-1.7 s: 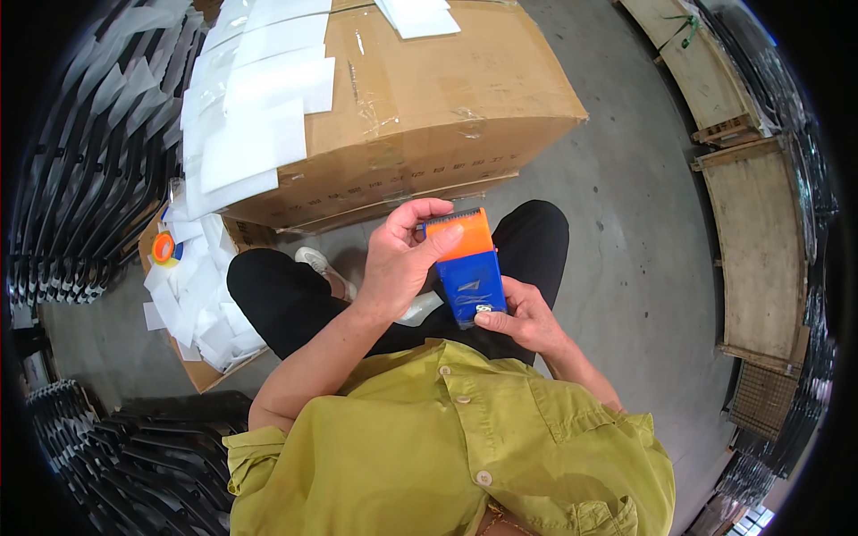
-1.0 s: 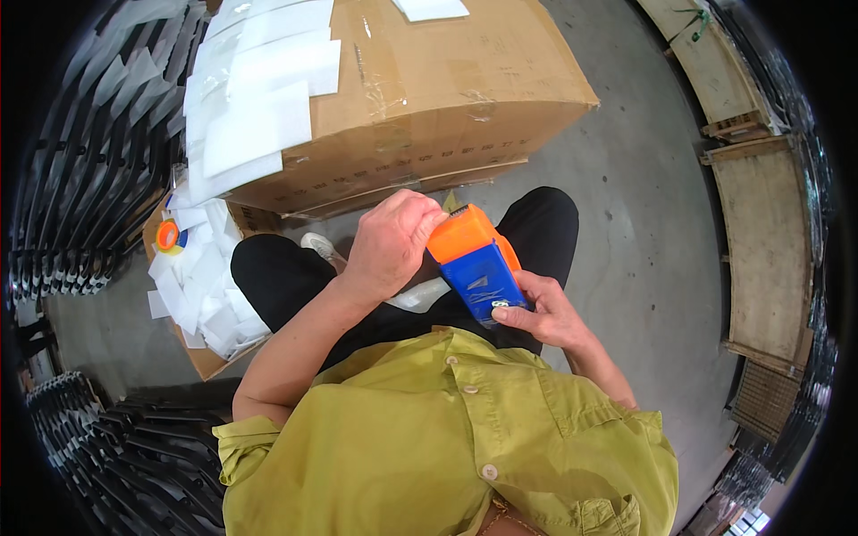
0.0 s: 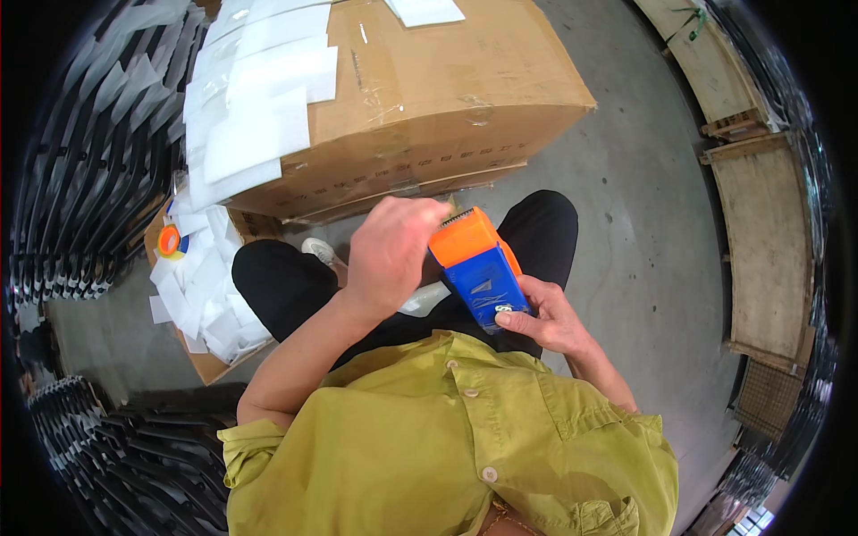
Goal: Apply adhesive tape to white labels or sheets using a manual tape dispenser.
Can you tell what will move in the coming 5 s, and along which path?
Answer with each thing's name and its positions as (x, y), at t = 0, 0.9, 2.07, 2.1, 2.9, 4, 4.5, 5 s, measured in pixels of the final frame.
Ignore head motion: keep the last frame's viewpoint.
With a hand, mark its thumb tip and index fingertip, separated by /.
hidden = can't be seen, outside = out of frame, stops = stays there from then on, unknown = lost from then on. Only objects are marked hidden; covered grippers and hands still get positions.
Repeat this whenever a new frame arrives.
blue and orange tape dispenser: (480, 269) (467, 286) (529, 229) (539, 201) (515, 44) stops
left hand: (431, 219)/(435, 207) (420, 236)/(415, 232) (382, 194)/(389, 216) (373, 189)/(381, 217) (394, 218)/(433, 308) (434, 260)/(459, 334) (408, 280)/(448, 380) (432, 289)/(452, 385)
right hand: (497, 317)/(495, 301) (491, 334)/(487, 318) (539, 290)/(541, 265) (555, 269)/(560, 241) (410, 279)/(380, 223) (426, 257)/(429, 264) (439, 273)/(419, 263) (454, 297)/(426, 295)

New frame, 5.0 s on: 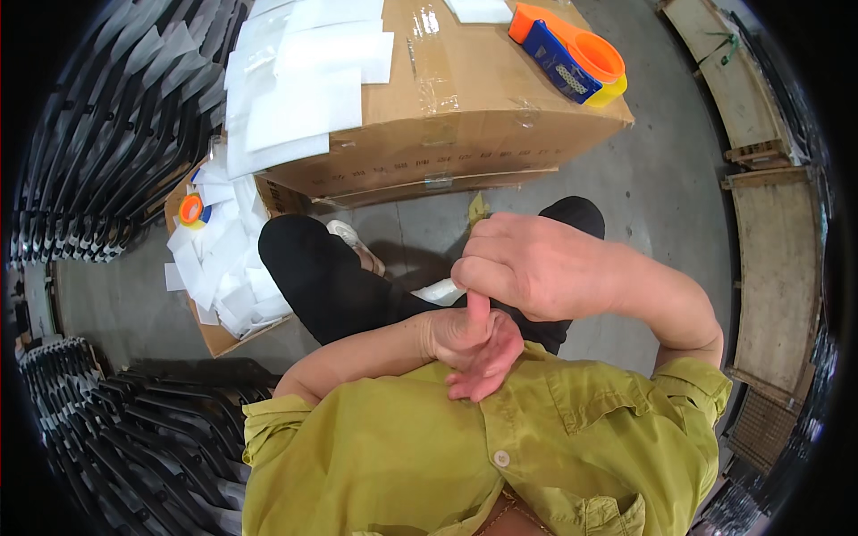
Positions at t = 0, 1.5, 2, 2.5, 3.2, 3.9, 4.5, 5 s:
blue and orange tape dispenser: (570, 56) (570, 56) (570, 55) (626, 75) (530, 268) (540, 261) (532, 278) (530, 280)
left hand: (473, 279)/(481, 375) (477, 250)/(490, 294) (426, 241)/(427, 242) (418, 234)/(424, 214) (421, 220)/(423, 223) (427, 199)/(442, 179) (460, 220)/(464, 203) (499, 224)/(504, 223)
right hand: (495, 289)/(471, 284) (497, 261)/(498, 257) (597, 67)/(608, 67) (631, 125)/(629, 108) (547, 320)/(555, 288) (551, 327)/(550, 282) (545, 339)/(547, 288) (545, 342)/(544, 286)

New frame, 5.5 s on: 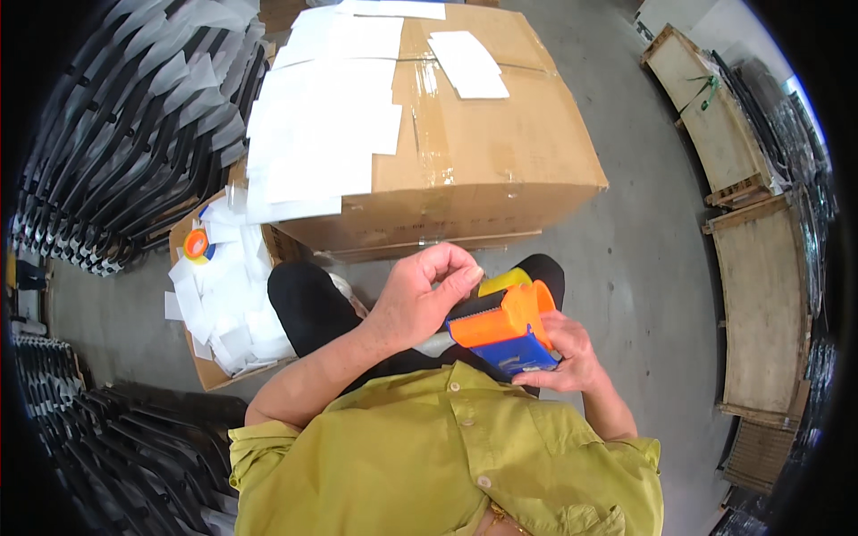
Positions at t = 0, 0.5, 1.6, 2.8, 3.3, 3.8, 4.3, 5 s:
blue and orange tape dispenser: (507, 324) (505, 331) (500, 327) (652, 232) (654, 293) (648, 287) (603, 310) (564, 320)
white foam sheet: (471, 64) (471, 64) (471, 64) (471, 64) (456, 78) (489, 142) (495, 133) (495, 133)
left hand: (475, 275)/(469, 278) (475, 291)/(467, 284) (477, 272)/(472, 267) (589, 317)/(602, 283) (456, 78)/(452, 66) (477, 179)/(494, 157) (600, 208)/(598, 217) (586, 209)/(583, 225)
right hand: (515, 382)/(525, 337) (514, 387)/(525, 341) (508, 384)/(516, 348) (614, 260)/(631, 260) (621, 323)/(634, 322) (615, 322)/(627, 312) (575, 371)/(604, 336) (561, 377)/(579, 344)

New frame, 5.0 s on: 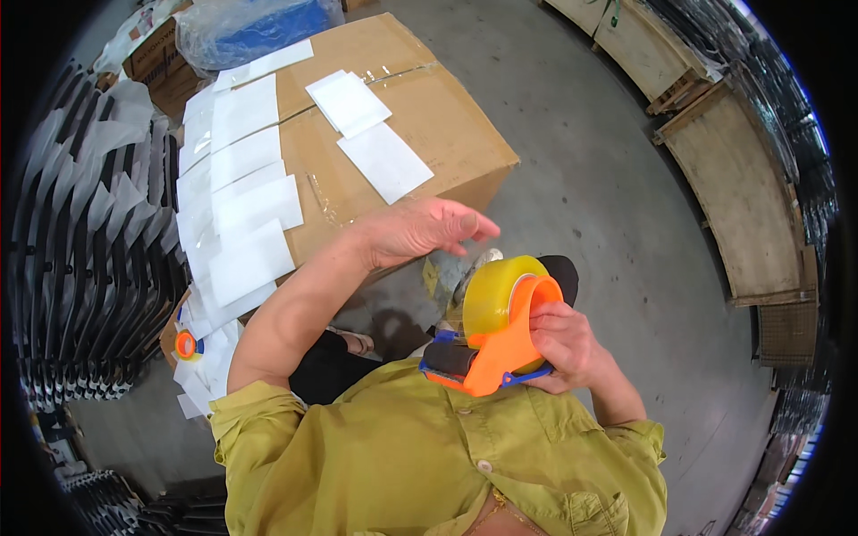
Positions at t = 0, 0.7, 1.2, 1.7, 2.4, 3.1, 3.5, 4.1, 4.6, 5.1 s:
blue and orange tape dispenser: (496, 328) (492, 291) (458, 216) (468, 236) (445, 192) (454, 207) (461, 216) (458, 219) (445, 230) (456, 286)
white foam sheet: (385, 161) (385, 161) (385, 161) (385, 161) (385, 161) (387, 161) (382, 141) (393, 141) (367, 127) (351, 150)
white foam sheet: (349, 103) (349, 103) (349, 103) (349, 103) (349, 103) (332, 109) (308, 112) stops
left hand: (481, 217)/(493, 224) (414, 169)/(410, 172) (376, 126)/(372, 129) (386, 143)/(384, 146) (365, 111)/(358, 110) (381, 140)/(373, 135) (370, 199)/(384, 230) (400, 151)/(395, 156) (383, 136)/(383, 127) (368, 155)/(382, 148)
right hand: (521, 372)/(524, 339) (505, 331)/(501, 310) (465, 223)/(459, 226) (487, 241)/(471, 246) (447, 180)/(440, 195) (455, 192)/(451, 210) (469, 190)/(457, 210) (464, 197)/(453, 215) (459, 254)/(458, 248) (477, 312)/(470, 305)

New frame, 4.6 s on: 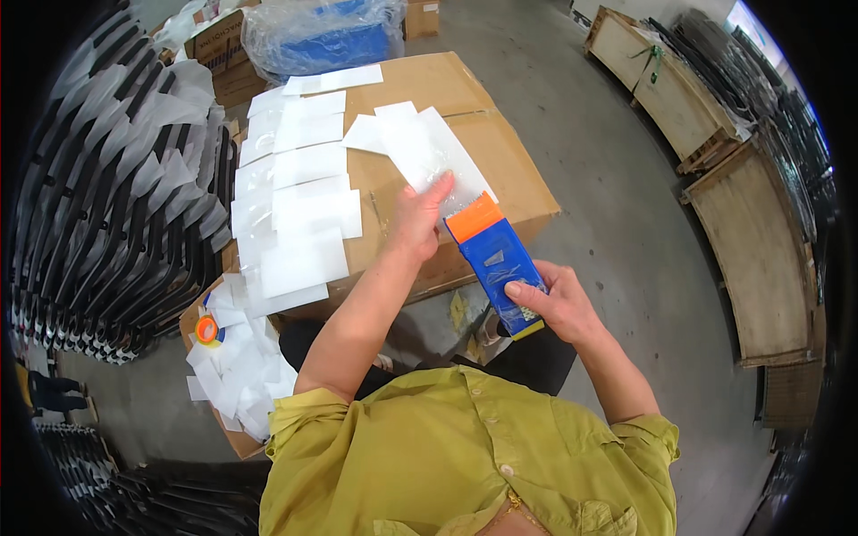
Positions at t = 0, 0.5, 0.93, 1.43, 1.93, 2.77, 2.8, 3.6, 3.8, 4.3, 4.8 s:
blue and orange tape dispenser: (497, 265) (498, 316) (499, 326) (503, 327) (542, 323) (527, 313) (527, 312) (584, 284) (596, 304) (609, 262) (599, 253)
white foam sheet: (441, 163) (426, 182) (403, 190) (418, 182) (437, 136) (346, 105) stops
left hand: (451, 174)/(450, 165) (439, 189)/(448, 184) (422, 205)/(429, 197) (455, 236)/(457, 213) (393, 164)/(408, 130) (355, 116)/(344, 103) (354, 116)/(343, 103) (431, 394)/(430, 390) (463, 410)/(464, 411) (533, 399)/(529, 403) (331, 364)/(315, 361)
right hand: (508, 287)/(504, 283) (515, 340)/(506, 336) (513, 351)/(505, 343) (523, 333)/(505, 334) (555, 318)/(541, 320) (537, 315)/(526, 325) (536, 316)/(525, 326) (611, 278)/(595, 276) (629, 294)/(609, 298) (629, 242)/(613, 250) (618, 240)/(602, 240)

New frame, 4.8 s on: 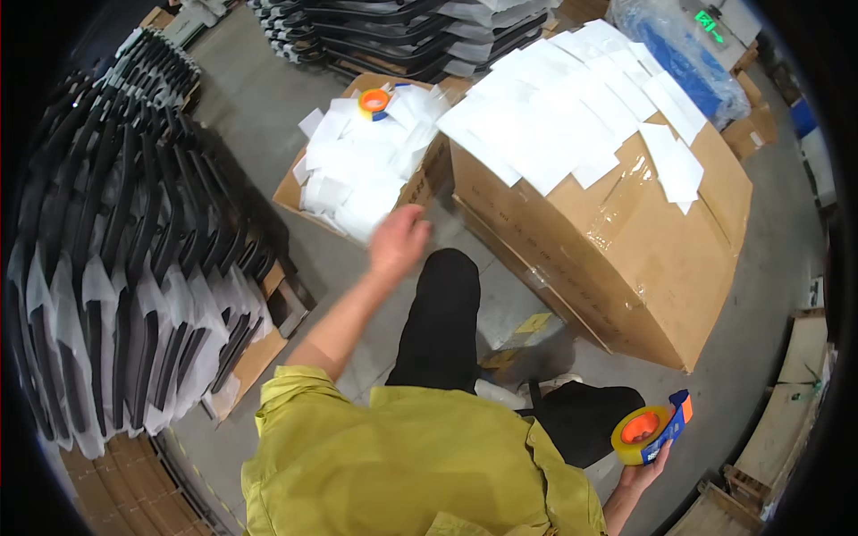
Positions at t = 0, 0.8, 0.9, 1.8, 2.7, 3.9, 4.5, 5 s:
blue and orange tape dispenser: (652, 430) (645, 433) (647, 432) (701, 367) (688, 418) (628, 448) (630, 434) (642, 420)
white foam sheet: (672, 163) (672, 163) (672, 163) (672, 163) (672, 163) (672, 163) (672, 163) (637, 266)
small open cardboard box of foam sheets: (365, 157) (362, 228) (372, 225) stops
large closed cardboard box: (610, 194) (610, 194) (610, 194) (605, 189) (625, 207) stops
left hand: (426, 228)/(418, 211) (380, 339)/(370, 330) (395, 301)/(385, 282) (449, 170)/(451, 139) (484, 156)/(499, 125) (663, 365)/(661, 339) (668, 336)/(660, 331) (654, 231)/(651, 223)
right hand: (671, 441)/(665, 426) (662, 442)/(652, 428) (666, 441)/(656, 426) (705, 366)/(693, 368) (695, 418)/(682, 412) (608, 483)/(609, 459) (615, 475)/(619, 447) (643, 445)/(630, 428)

